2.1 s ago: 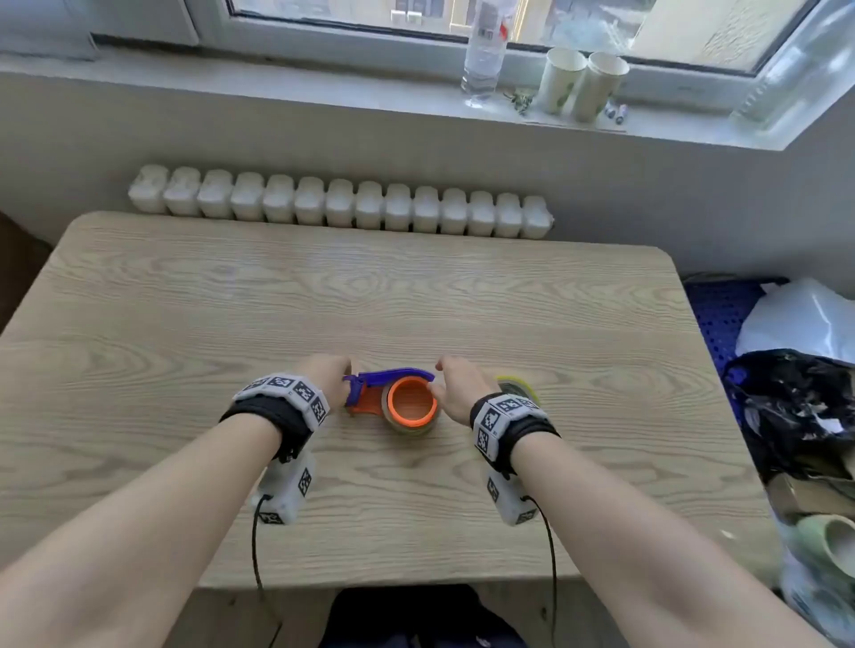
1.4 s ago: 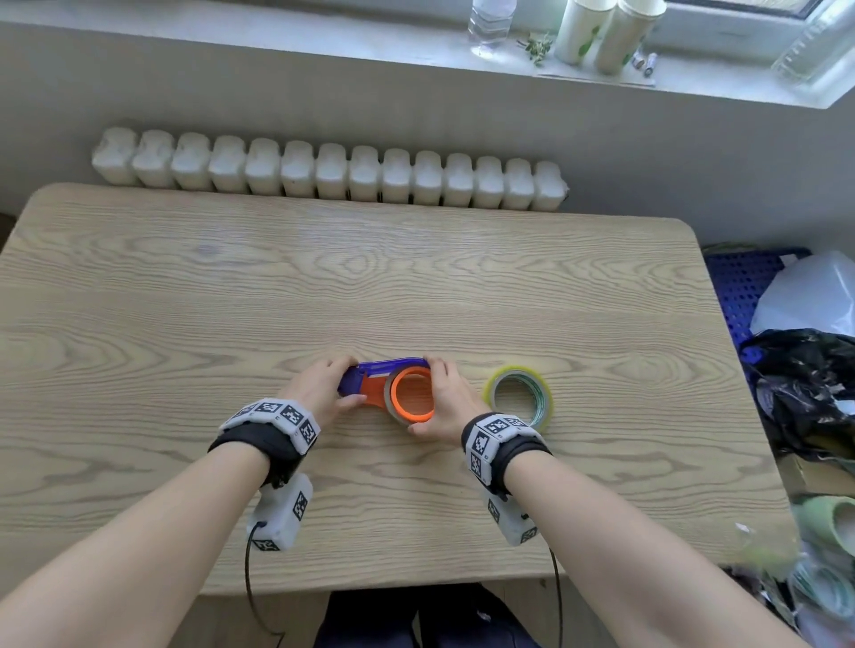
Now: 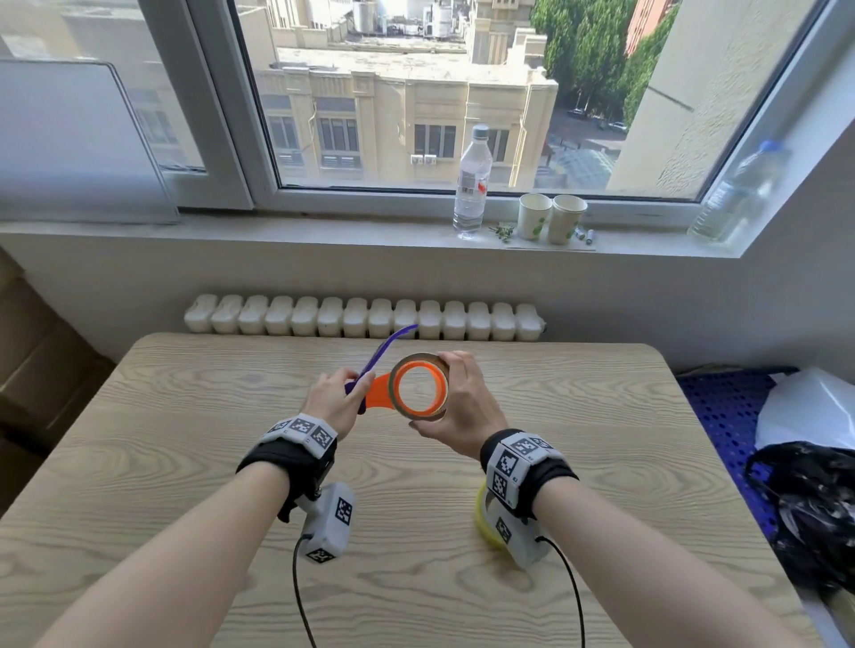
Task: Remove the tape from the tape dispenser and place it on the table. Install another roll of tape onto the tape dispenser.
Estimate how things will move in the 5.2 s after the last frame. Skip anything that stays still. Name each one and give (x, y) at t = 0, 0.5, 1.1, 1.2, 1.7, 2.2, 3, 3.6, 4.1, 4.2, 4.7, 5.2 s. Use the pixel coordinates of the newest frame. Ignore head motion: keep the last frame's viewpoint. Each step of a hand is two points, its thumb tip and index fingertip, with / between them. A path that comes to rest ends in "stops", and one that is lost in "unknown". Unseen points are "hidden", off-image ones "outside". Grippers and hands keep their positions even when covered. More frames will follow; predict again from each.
orange and purple tape dispenser: (393, 381) (362, 391) (384, 435) (386, 438) (412, 443) (421, 455) (444, 360) (453, 346) (458, 352) (459, 356) (454, 337) (458, 284)
thin brown tape roll: (419, 387) (455, 417) (423, 533) (423, 540) stops
yellow tape roll: (493, 516) (493, 516) (493, 516) (493, 516) (507, 499) (512, 494) (489, 363) (489, 352) (486, 368) (484, 372) (474, 355) (460, 324)
left hand: (371, 373)/(359, 379) (333, 378)/(334, 397) (354, 424)/(356, 446) (356, 427)/(358, 447) (383, 429)/(383, 447) (392, 439)/(393, 461) (422, 349)/(409, 355) (431, 327)/(435, 326) (438, 324)/(444, 326) (441, 328)/(445, 329) (413, 259)/(405, 288) (441, 299)/(467, 308)
right hand: (411, 421)/(441, 352) (439, 446)/(476, 391) (426, 565)/(430, 497) (427, 573)/(429, 501) (475, 523)/(497, 465) (496, 532)/(521, 465) (463, 401)/(501, 327) (466, 397)/(500, 308) (488, 344)/(494, 296) (486, 345)/(490, 314) (480, 327)/(489, 324) (466, 324)/(471, 331)

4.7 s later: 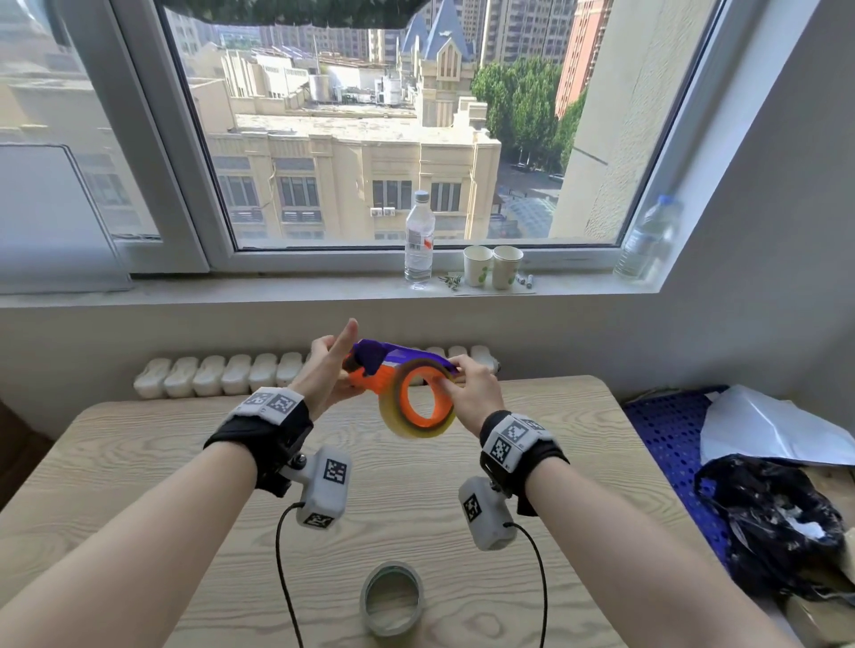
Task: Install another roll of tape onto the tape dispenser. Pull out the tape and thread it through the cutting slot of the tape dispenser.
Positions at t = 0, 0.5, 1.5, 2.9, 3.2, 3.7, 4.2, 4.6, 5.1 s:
orange and purple tape dispenser: (403, 383) (404, 335) (407, 334) (414, 341) (414, 341) (403, 345) (404, 351) (406, 359) (401, 388)
yellow tape roll: (418, 399) (403, 373) (401, 377) (406, 385) (407, 385) (400, 389) (401, 394) (399, 402) (383, 414)
left hand: (359, 315)/(357, 340) (388, 350)/(414, 355) (398, 339)/(413, 348) (416, 355)/(428, 353) (424, 388)/(428, 362) (419, 375)/(428, 361) (422, 377)/(428, 368) (429, 404)/(425, 391) (416, 386)/(408, 406)
right hand: (427, 372)/(437, 369) (415, 370)/(419, 376) (410, 348)/(402, 361) (416, 342)/(412, 365) (416, 339)/(415, 368) (415, 352)/(412, 348) (414, 362)/(412, 361) (410, 362)/(413, 366) (405, 349)/(406, 353)

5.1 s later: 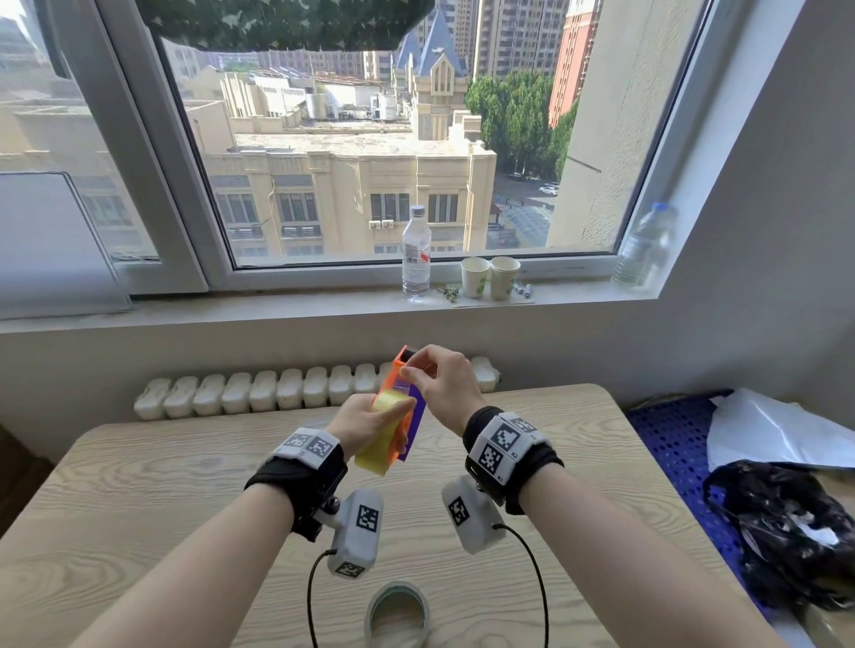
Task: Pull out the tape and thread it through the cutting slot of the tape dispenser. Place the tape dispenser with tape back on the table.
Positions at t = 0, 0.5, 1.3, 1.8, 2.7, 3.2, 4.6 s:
orange and purple tape dispenser: (399, 405) (395, 414) (391, 393) (401, 389) (399, 388) (403, 389) (389, 384)
left hand: (415, 402)/(408, 422) (401, 400)/(394, 432) (399, 394)/(392, 416) (405, 404)/(396, 411) (399, 395)/(396, 411) (391, 371)/(399, 402) (359, 377)/(374, 397)
right hand: (402, 365)/(404, 369) (409, 358)/(410, 363) (421, 331)/(423, 336) (440, 338)/(442, 343) (456, 378)/(444, 366) (398, 423)/(405, 382) (406, 413)/(414, 384)

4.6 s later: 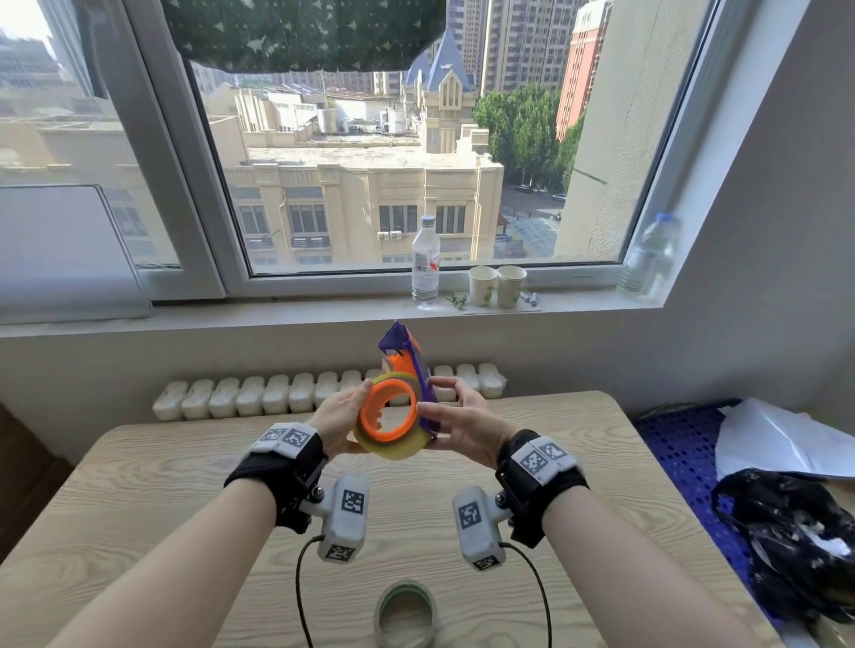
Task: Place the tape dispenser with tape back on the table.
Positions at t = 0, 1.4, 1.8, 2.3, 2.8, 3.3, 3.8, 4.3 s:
orange and purple tape dispenser: (401, 383) (392, 384) (387, 396) (383, 400) (384, 390) (389, 389) (380, 393) (384, 429)
yellow tape roll: (393, 415) (357, 440) (343, 445) (333, 438) (334, 429) (341, 432) (339, 439) (348, 476)
left hand: (373, 377)/(386, 396) (390, 395)/(395, 406) (391, 407)/(389, 416) (386, 409)/(379, 415) (385, 395)/(378, 403) (392, 394)/(379, 407) (384, 400)/(377, 410) (377, 439)/(377, 444)
right hand: (417, 411)/(424, 384) (445, 335)/(446, 337) (439, 336)/(440, 335) (435, 350)/(436, 354) (436, 341)/(433, 345) (436, 351)/(432, 355) (428, 362)/(426, 365) (429, 397)/(429, 399)

